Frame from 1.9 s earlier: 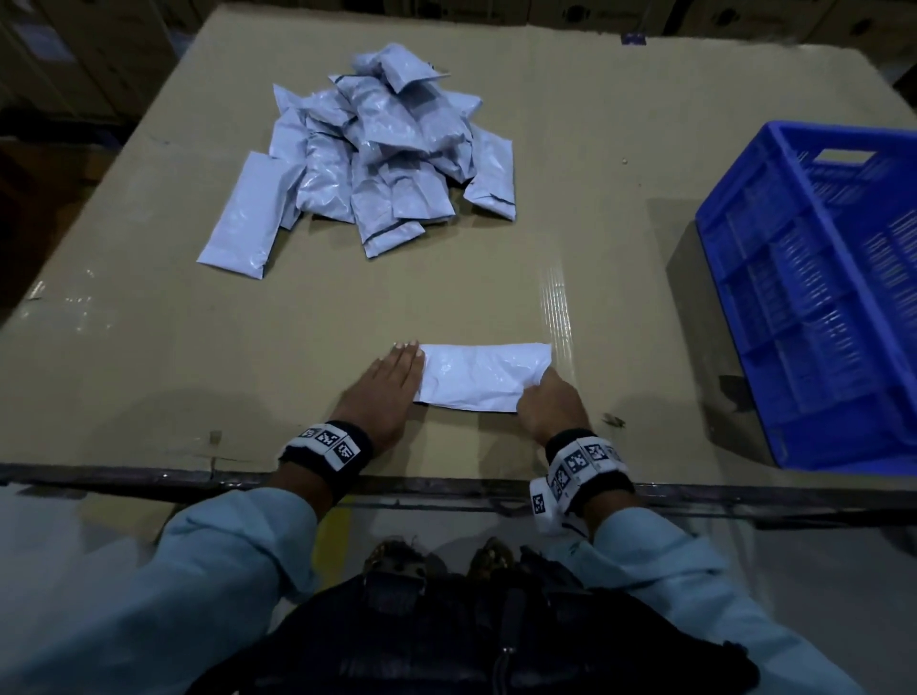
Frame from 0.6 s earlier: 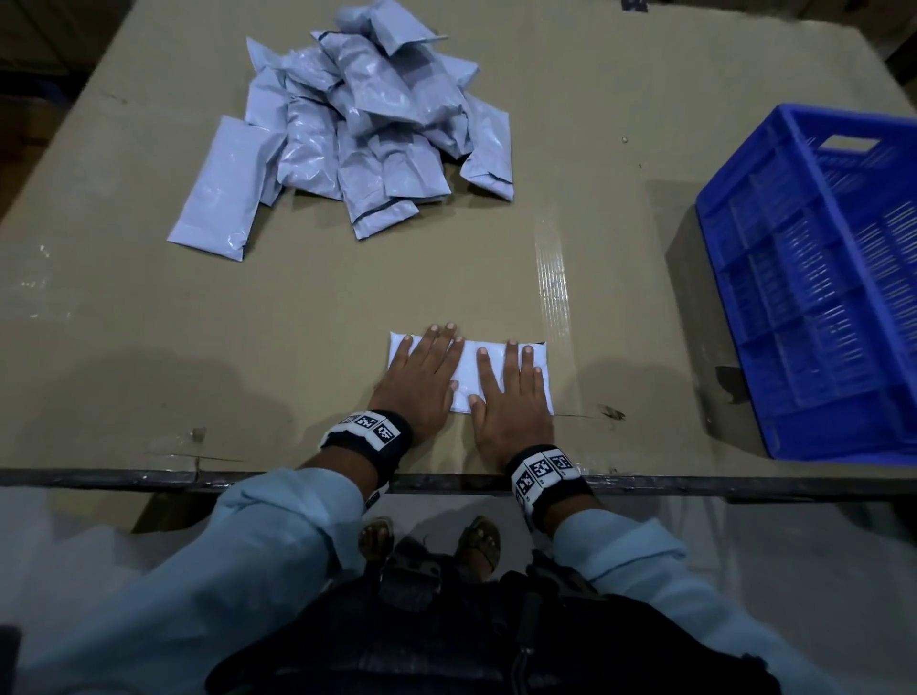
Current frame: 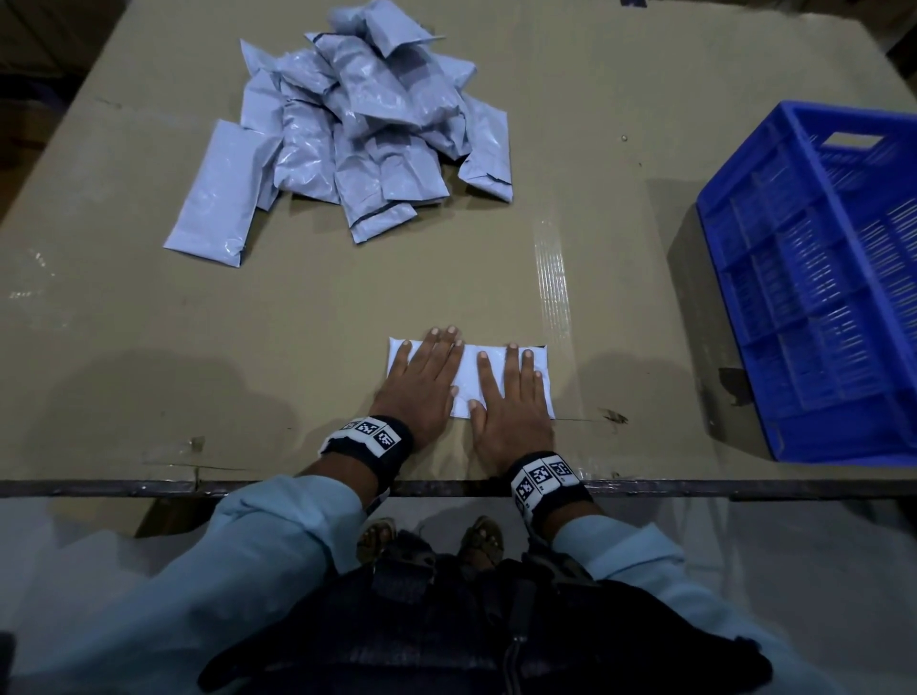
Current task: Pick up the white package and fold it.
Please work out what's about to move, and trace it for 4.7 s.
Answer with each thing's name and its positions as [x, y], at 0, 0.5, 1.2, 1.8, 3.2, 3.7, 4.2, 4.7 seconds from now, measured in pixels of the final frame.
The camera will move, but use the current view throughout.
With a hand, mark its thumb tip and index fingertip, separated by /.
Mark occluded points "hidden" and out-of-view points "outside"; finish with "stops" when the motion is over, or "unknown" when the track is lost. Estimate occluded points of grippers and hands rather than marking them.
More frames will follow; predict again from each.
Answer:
white plastic package: [470, 380] [470, 380] [469, 380] [467, 382] [465, 382] [465, 382] [468, 384] [516, 388]
left hand: [449, 387]/[452, 348] [448, 388]/[452, 346] [453, 385]/[449, 345] [444, 398]/[425, 342] [437, 404]/[432, 360] [423, 388]/[388, 337] [432, 387]/[407, 347] [468, 364]/[448, 339]
right hand: [479, 400]/[488, 355] [478, 402]/[489, 355] [476, 385]/[486, 345] [490, 388]/[518, 348] [485, 409]/[498, 362] [489, 401]/[504, 360] [510, 392]/[514, 350] [552, 394]/[558, 382]

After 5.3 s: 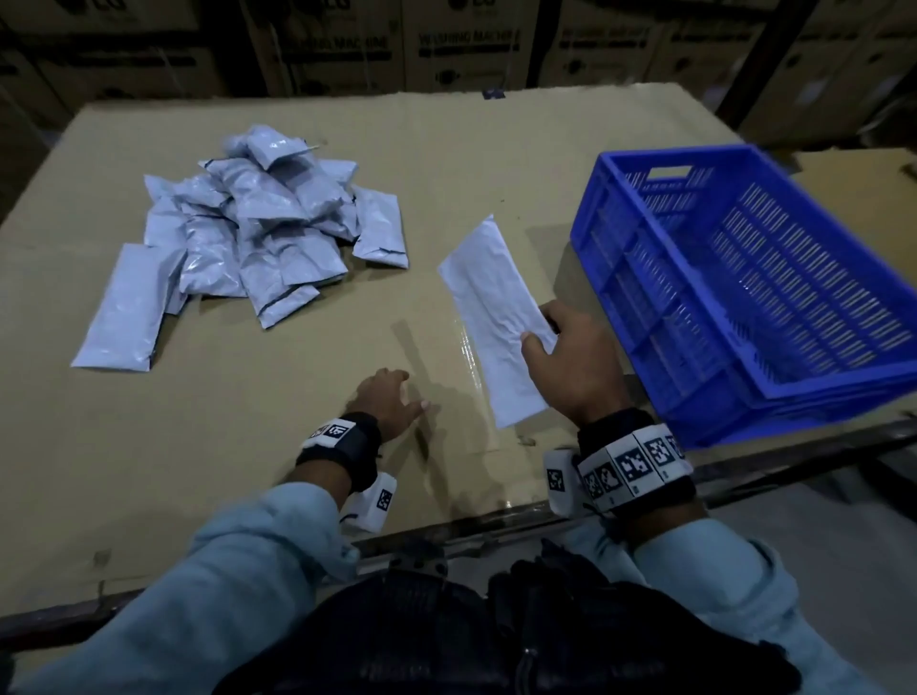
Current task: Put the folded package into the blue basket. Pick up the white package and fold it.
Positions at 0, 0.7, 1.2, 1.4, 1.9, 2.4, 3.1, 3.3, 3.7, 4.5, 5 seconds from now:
white plastic package: [500, 321] [736, 199] [768, 232] [712, 264] [691, 292] [705, 292] [715, 287] hidden hidden hidden hidden
white plastic package: hidden hidden hidden hidden hidden hidden hidden [54, 454] [54, 454] [54, 454] [43, 469]
left hand: [426, 400]/[404, 375] [515, 380]/[479, 355] [521, 398]/[482, 350] [520, 398]/[479, 348] [518, 398]/[477, 346] [522, 397]/[481, 346] [479, 403]/[457, 379] [440, 412]/[417, 385] [331, 444]/[309, 401] [225, 447]/[217, 424] [141, 471]/[90, 438]
right hand: [535, 335]/[545, 345] [764, 205]/[768, 210] [785, 234]/[793, 237] [725, 272]/[731, 269] [688, 301]/[700, 305] [701, 275]/[730, 297] [717, 228]/[727, 235] [693, 212]/[701, 216] [521, 251]/[532, 249] [364, 352]/[374, 349] [337, 379]/[350, 375]

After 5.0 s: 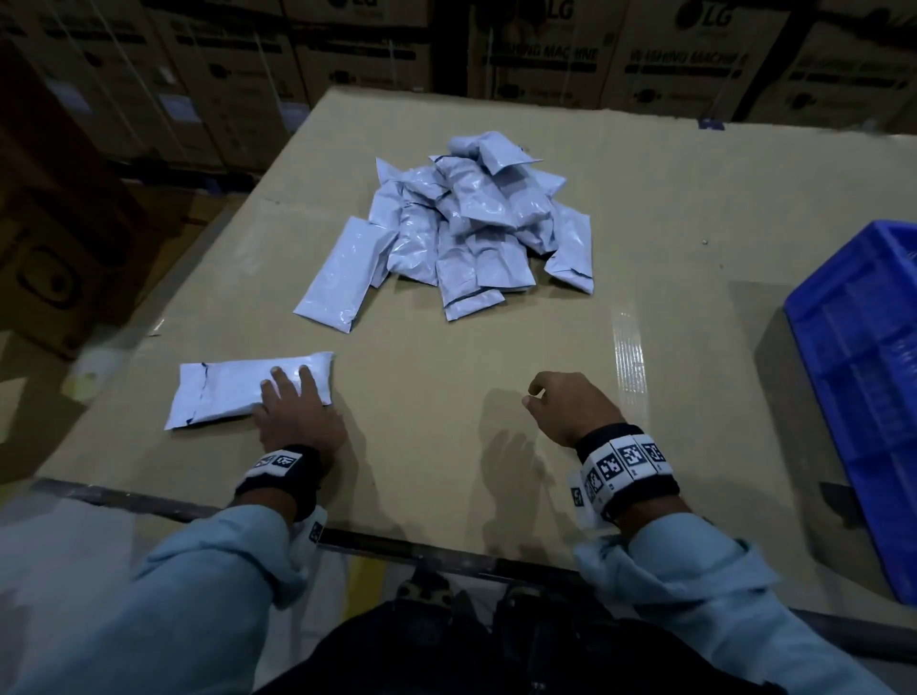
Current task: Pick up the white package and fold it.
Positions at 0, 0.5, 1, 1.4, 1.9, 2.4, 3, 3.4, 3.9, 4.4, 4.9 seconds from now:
white plastic package: [251, 388] [263, 389] [405, 404] [423, 415] [437, 422] [436, 421] [438, 425] [443, 423] [456, 419] [446, 439] [447, 438]
left hand: [329, 419]/[301, 379] [308, 401]/[307, 355] [454, 421]/[441, 368] [422, 399]/[426, 380] [434, 412]/[421, 374] [426, 427]/[398, 371] [425, 435]/[405, 383] [431, 427]/[425, 379] [427, 424]/[428, 405] [448, 422]/[446, 395] [413, 423]/[400, 386]
right hand: [526, 395]/[534, 393] [504, 397]/[514, 395] [506, 414]/[514, 394] [454, 410]/[464, 371] [446, 432]/[462, 396] [448, 432]/[498, 388] [446, 448]/[469, 397] [457, 428]/[473, 395] [493, 444]/[485, 412] [460, 444]/[475, 408] [474, 441]/[501, 410]

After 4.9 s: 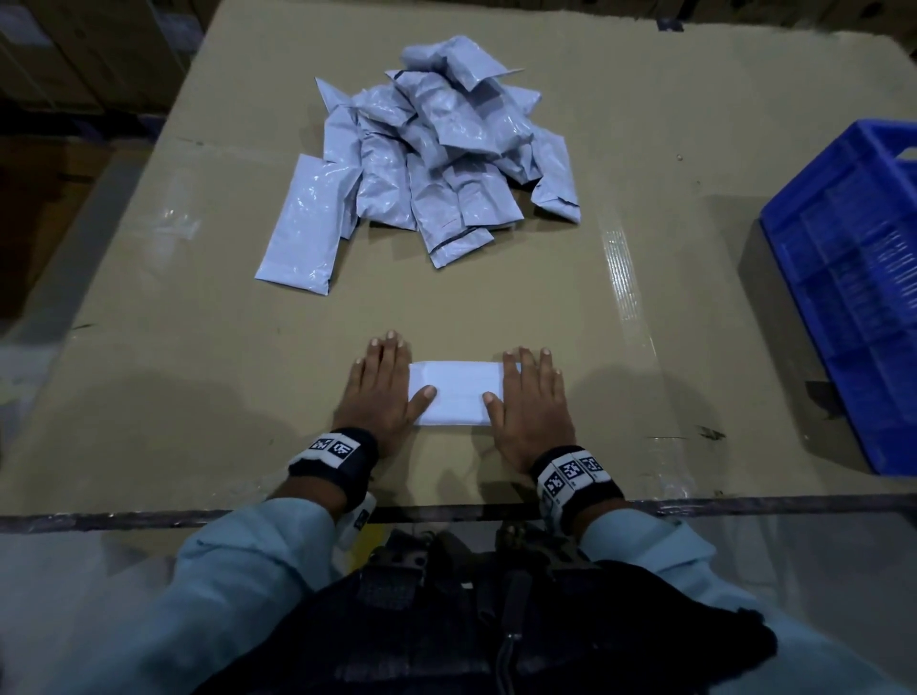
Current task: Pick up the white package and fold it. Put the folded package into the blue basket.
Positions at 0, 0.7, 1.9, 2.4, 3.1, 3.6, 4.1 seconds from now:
white plastic package: [451, 393] [502, 407] outside outside outside stops
left hand: [427, 385]/[398, 346] [476, 416]/[459, 390] outside outside [904, 299]/outside outside [907, 295]/outside
right hand: [493, 394]/[512, 357] [533, 425]/[552, 393] outside outside outside outside outside

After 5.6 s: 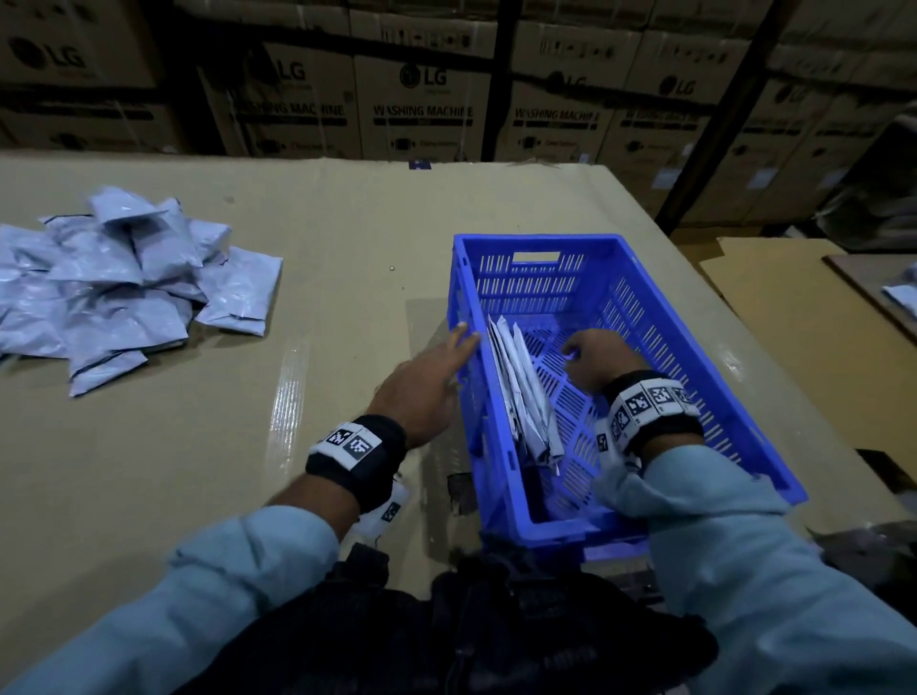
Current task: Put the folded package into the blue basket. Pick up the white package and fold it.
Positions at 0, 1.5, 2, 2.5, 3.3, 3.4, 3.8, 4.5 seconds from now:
white plastic package: outside outside outside outside [69, 520] [74, 522] [85, 523] [93, 522]
left hand: [452, 385]/[476, 330] [5, 514]/[11, 485] outside outside outside outside outside/[18, 482] outside/[26, 488]
right hand: [569, 361]/[566, 353] [114, 451]/[139, 438] [21, 445]/[49, 435] [35, 442]/[52, 437] [35, 533]/[81, 486] [37, 547]/[77, 491] [12, 555]/[58, 497] [26, 554]/[71, 497]

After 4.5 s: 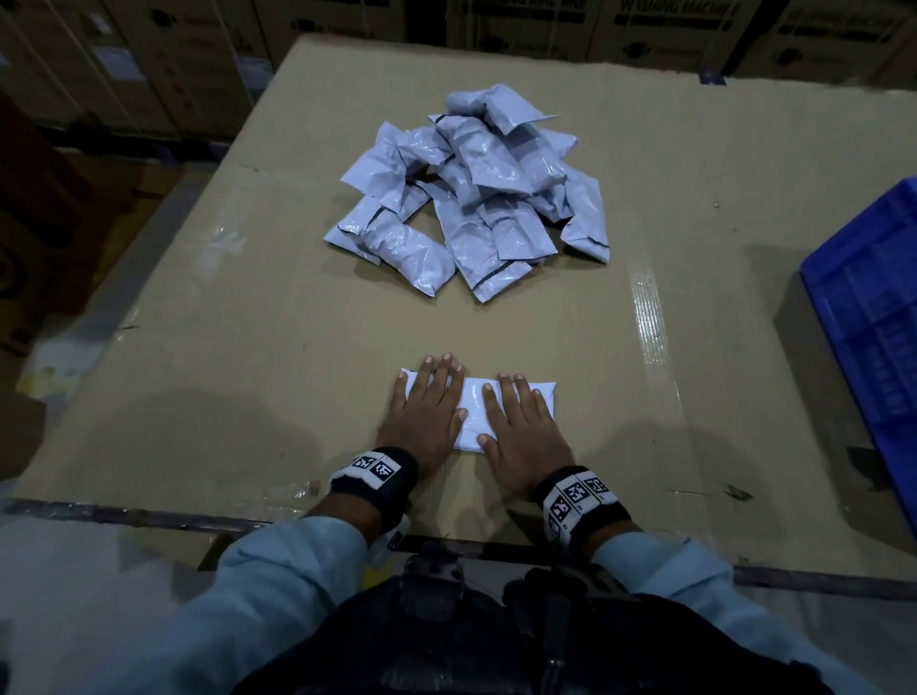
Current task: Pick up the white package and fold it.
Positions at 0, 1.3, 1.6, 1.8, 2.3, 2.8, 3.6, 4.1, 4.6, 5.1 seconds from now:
white plastic package: [476, 413] [475, 413] [474, 412] [474, 413] [472, 417] [471, 418] [467, 413] [468, 415] [479, 421] [520, 436]
left hand: [456, 412]/[452, 375] [459, 407]/[456, 371] [459, 406]/[454, 371] [461, 408]/[457, 369] [452, 422]/[457, 376] [449, 427]/[400, 367] [452, 412]/[443, 371] [455, 417]/[455, 385] [456, 420]/[447, 390] [505, 436]/[446, 381]
right hand: [484, 435]/[491, 391] [484, 433]/[491, 388] [483, 431]/[488, 386] [484, 432]/[491, 390] [477, 439]/[491, 395] [495, 424]/[555, 389] [486, 433]/[510, 393] [484, 438]/[486, 396] [518, 444]/[526, 399] [558, 446]/[567, 409]

